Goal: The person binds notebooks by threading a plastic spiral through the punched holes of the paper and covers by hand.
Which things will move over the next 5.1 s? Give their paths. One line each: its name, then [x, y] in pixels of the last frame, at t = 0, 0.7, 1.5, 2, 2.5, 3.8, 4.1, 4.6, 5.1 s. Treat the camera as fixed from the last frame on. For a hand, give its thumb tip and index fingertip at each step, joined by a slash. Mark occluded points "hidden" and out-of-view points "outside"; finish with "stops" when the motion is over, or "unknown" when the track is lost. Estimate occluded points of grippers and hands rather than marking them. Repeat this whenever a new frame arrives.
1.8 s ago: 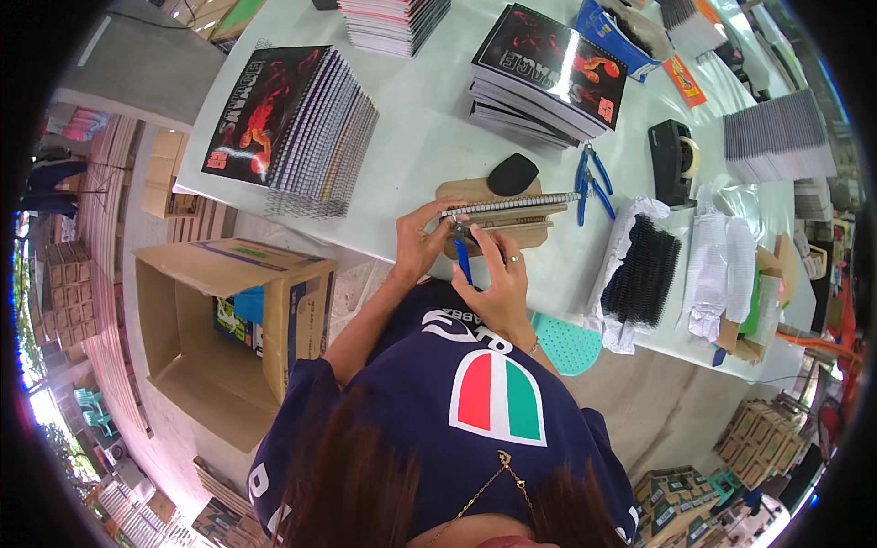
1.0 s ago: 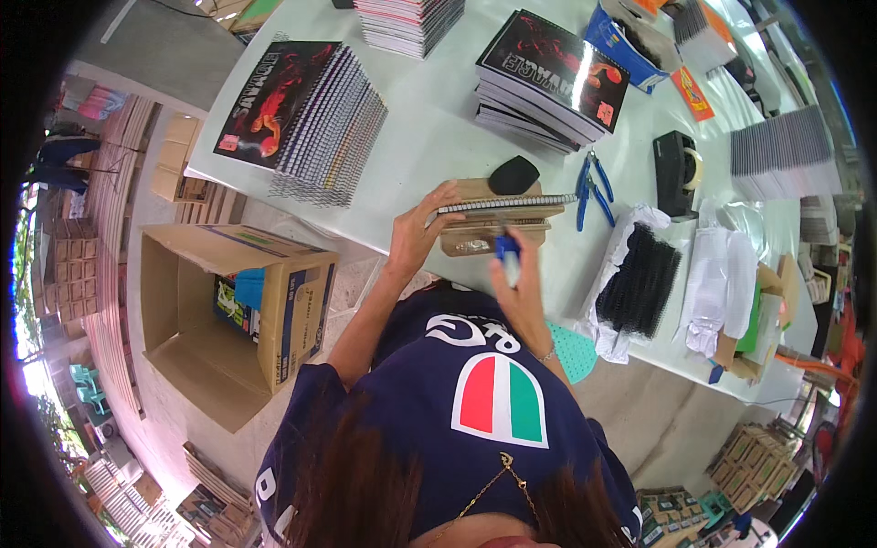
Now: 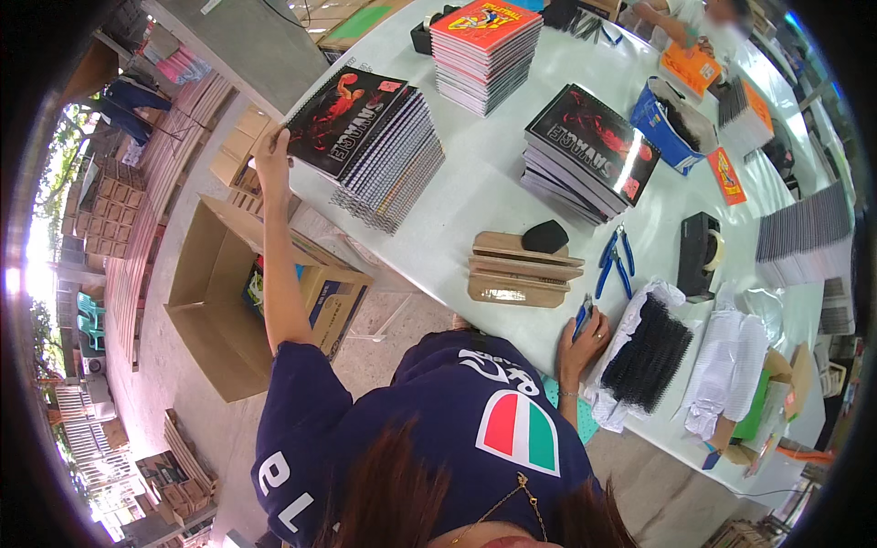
black Savage notebook: [592, 142] [592, 142] [649, 154] [614, 273] [481, 240] [490, 238] stops
black plastic spiral coil: hidden hidden hidden hidden hidden hidden [614, 287] [561, 276] [556, 277]
left hand: [284, 131]/[286, 128] [294, 137]/[298, 133] [275, 148]/[269, 139] [440, 236]/[437, 219] [457, 239]/[446, 197] [550, 265]/[539, 246] [548, 266]/[537, 250] [535, 281]/[533, 264] [538, 281]/[535, 264]
right hand: [574, 321]/[596, 307] [660, 199]/[676, 193] [666, 210]/[684, 201] [632, 277]/[644, 271] [632, 308]/[649, 286] [675, 337]/[679, 325] [607, 287]/[609, 273] [558, 282]/[556, 270] [561, 282]/[554, 273]

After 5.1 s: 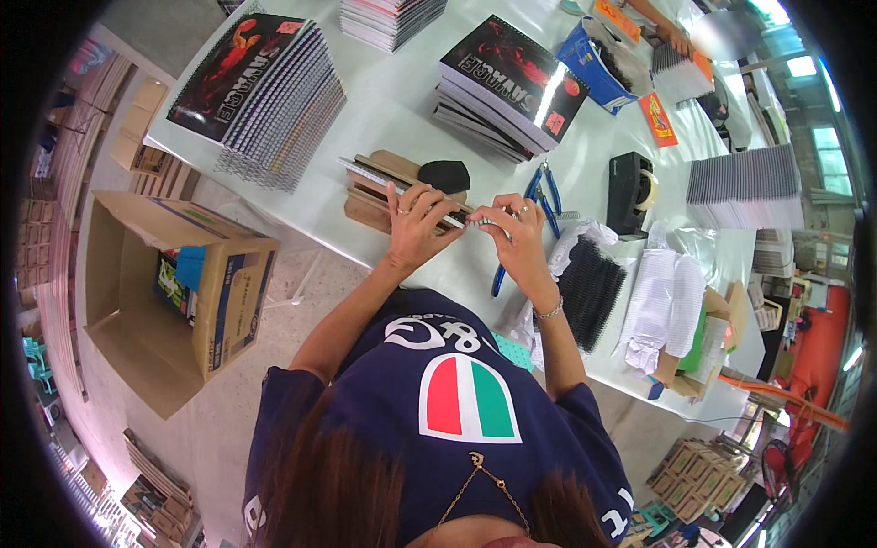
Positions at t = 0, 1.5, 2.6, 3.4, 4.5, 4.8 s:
black Savage notebook: [400, 189] [403, 177] [399, 192] [401, 196] [413, 199] [409, 204]
black plastic spiral coil: [480, 222] [479, 212] [472, 243] [463, 236] [464, 242] [461, 250]
black rubber pad: [444, 175] [444, 175] [482, 201] [471, 210] [475, 209] [441, 214]
left hand: [459, 226]/[454, 208] [471, 214]/[465, 194] [455, 245]/[455, 225] [433, 229]/[425, 200] [446, 242]/[442, 182] [421, 221]/[421, 174]
right hand: [485, 226]/[476, 217] [487, 217]/[484, 217] [473, 231]/[481, 195] [476, 234]/[474, 215] [482, 234]/[479, 222] [459, 240]/[459, 228]

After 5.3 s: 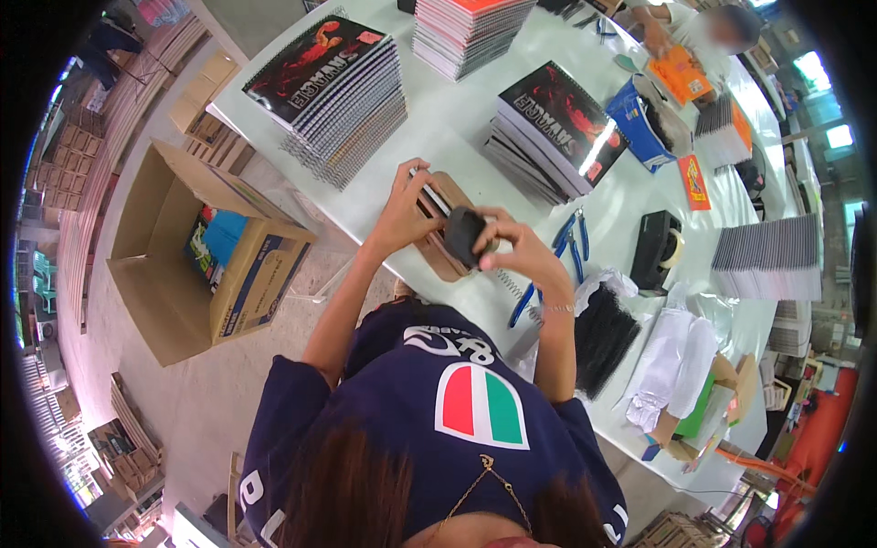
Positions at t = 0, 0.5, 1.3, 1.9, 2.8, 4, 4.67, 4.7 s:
black Savage notebook: [445, 216] [451, 224] [452, 216] [447, 215] [479, 221] stops
small blue-handled cutting pliers: [523, 301] [523, 301] [523, 301] [523, 301] [523, 301] [413, 229] [515, 287] [523, 291]
black plastic spiral coil: [491, 269] [480, 250] [476, 239] [463, 228] [483, 216] stops
black rubber pad: [463, 236] [454, 209] [443, 196] [436, 183] [490, 182] stops
brown slotted notebook stand: [441, 230] [443, 236] [444, 232] [442, 229] [466, 236] stops
left hand: [445, 229]/[434, 189] [437, 211]/[427, 173] [428, 201]/[430, 161] [426, 194]/[426, 151] [444, 210]/[437, 189] [428, 214]/[445, 200] [433, 210]/[438, 181] [431, 212]/[438, 186]
right hand: [478, 246]/[480, 240] [468, 243]/[471, 232] [450, 197]/[455, 202] [443, 191]/[457, 205] [527, 257]/[548, 240] [407, 250]/[437, 223] [501, 297]/[522, 282] [510, 302]/[531, 287]

